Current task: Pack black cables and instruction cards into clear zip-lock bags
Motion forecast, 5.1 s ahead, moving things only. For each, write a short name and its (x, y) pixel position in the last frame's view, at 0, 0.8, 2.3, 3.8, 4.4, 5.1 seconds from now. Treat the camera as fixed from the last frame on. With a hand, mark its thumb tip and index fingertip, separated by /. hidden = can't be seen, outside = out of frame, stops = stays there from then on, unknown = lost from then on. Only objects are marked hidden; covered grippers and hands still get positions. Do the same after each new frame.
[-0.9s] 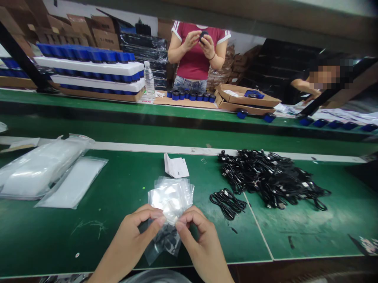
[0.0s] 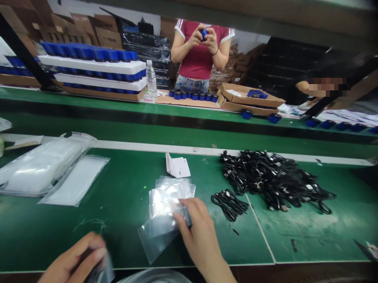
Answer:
clear zip-lock bag: (157, 238) (154, 241) (166, 213) (166, 216) (164, 207) (156, 209)
right hand: (177, 216)/(175, 206) (177, 219)/(176, 216) (177, 228)/(166, 225) (183, 224)/(179, 234) (175, 222)/(174, 233) (177, 219)/(169, 220)

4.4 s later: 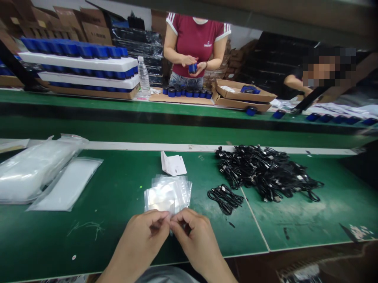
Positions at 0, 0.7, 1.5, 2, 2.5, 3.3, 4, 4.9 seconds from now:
clear zip-lock bag: (159, 206) (152, 209) (151, 206) (152, 207) (150, 208) (141, 185) (149, 190) (155, 205)
white instruction card: hidden hidden (168, 165) (169, 163) (174, 160) (150, 225) (157, 217) (157, 205)
left hand: (170, 216)/(169, 234) (168, 213)/(164, 229) (149, 211)/(143, 228) (151, 211)/(147, 226) (150, 209)/(148, 224) (135, 192)/(138, 202) (144, 198)/(147, 203) (164, 228)/(165, 238)
right hand: (172, 220)/(172, 231) (174, 216)/(166, 218) (167, 162)/(169, 160) (160, 170)/(166, 158) (173, 159)/(173, 164) (151, 229)/(161, 233) (167, 222)/(158, 217) (164, 215)/(161, 214)

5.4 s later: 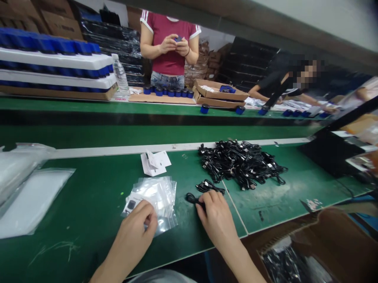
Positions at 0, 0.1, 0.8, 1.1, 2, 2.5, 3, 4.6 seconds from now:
clear zip-lock bag: (137, 208) (138, 208) (141, 209) (141, 208) (152, 243) (149, 243) (150, 243) hidden
white instruction card: (135, 206) (135, 207) (137, 205) (137, 203) (150, 248) (148, 248) (149, 247) hidden
coiled black cable: (196, 200) (185, 208) (157, 217) (161, 222) (149, 245) (144, 243) (146, 244) hidden
left hand: (155, 212)/(152, 226) (156, 212)/(155, 225) (153, 223)/(156, 227) (151, 223)/(154, 231) (158, 235)/(158, 220) (147, 214)/(147, 221) (149, 217)/(151, 224) unknown
right hand: (200, 204)/(199, 205) (187, 212)/(185, 211) (167, 231)/(154, 213) (164, 235)/(157, 211) (159, 229)/(163, 233) (167, 216)/(168, 225) (165, 217)/(164, 225) (168, 222)/(170, 213)

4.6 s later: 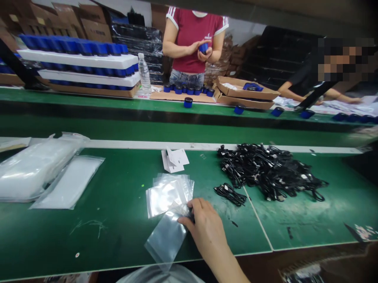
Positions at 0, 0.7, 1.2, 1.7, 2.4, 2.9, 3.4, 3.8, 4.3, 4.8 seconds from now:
clear zip-lock bag: (167, 237) (163, 207) (168, 199) (160, 207) (166, 222) (166, 219) (153, 213) (149, 213) (149, 207) (149, 208)
right hand: (185, 219)/(187, 211) (183, 199)/(186, 206) (186, 196)/(186, 206) (178, 202)/(175, 194) (165, 215)/(168, 221) (170, 223)/(168, 229) (171, 233)/(160, 226) (176, 212)/(173, 221) (167, 149)/(176, 145) (164, 153)/(173, 151)

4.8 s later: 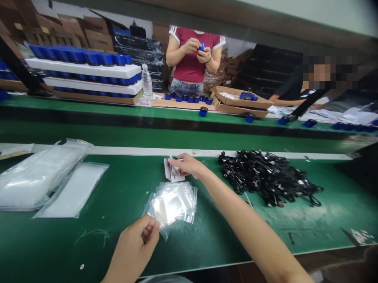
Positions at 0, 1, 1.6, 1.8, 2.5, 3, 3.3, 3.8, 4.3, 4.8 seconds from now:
clear zip-lock bag: (156, 215) (151, 205) (141, 190) (139, 188) (139, 185) (145, 192) (158, 195) (148, 193) (144, 196) (156, 204)
white instruction card: (175, 168) (180, 164) (175, 195) (164, 201) (157, 217) (162, 212) (163, 202) (150, 190) (145, 195) (156, 204)
unfolded white instruction card: hidden (177, 172) (163, 256) (163, 256) (163, 256) (163, 256) (163, 256) (165, 254) (179, 192) (180, 194)
left hand: (158, 223)/(153, 239) (153, 214)/(152, 225) (144, 194)/(143, 200) (138, 192)/(141, 197) (139, 193)/(138, 200) (154, 206)/(155, 213) (164, 214)/(166, 223) (141, 204)/(139, 211) (144, 209)/(141, 217) (162, 222)/(162, 226)
right hand: (168, 160)/(176, 157) (181, 160)/(181, 165) (186, 191)/(182, 196) (178, 204)/(172, 209) (171, 227)/(161, 219) (175, 223)/(167, 216) (173, 218)/(166, 222) (160, 234)/(161, 221) (172, 207)/(170, 192) (167, 224)/(158, 203)

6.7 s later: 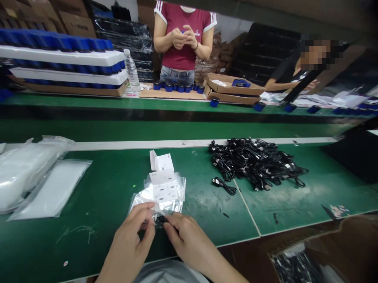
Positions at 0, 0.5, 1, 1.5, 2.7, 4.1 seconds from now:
clear zip-lock bag: (146, 211) (142, 211) (143, 206) (148, 211) (162, 236) (163, 228)
white instruction card: (144, 208) (137, 207) (136, 201) (144, 208) (159, 242) hidden
coiled black cable: (161, 221) (167, 228) (160, 222) (153, 216) (161, 240) hidden
left hand: (153, 218)/(156, 217) (151, 228)/(153, 236) (152, 229)/(154, 236) (155, 229)/(159, 237) (166, 219)/(166, 220) (155, 220)/(159, 229)
right hand: (165, 224)/(162, 236) (172, 253)/(154, 232) (163, 230)/(153, 232) (170, 219)/(165, 219) (174, 222)/(173, 215) (160, 228)/(164, 238)

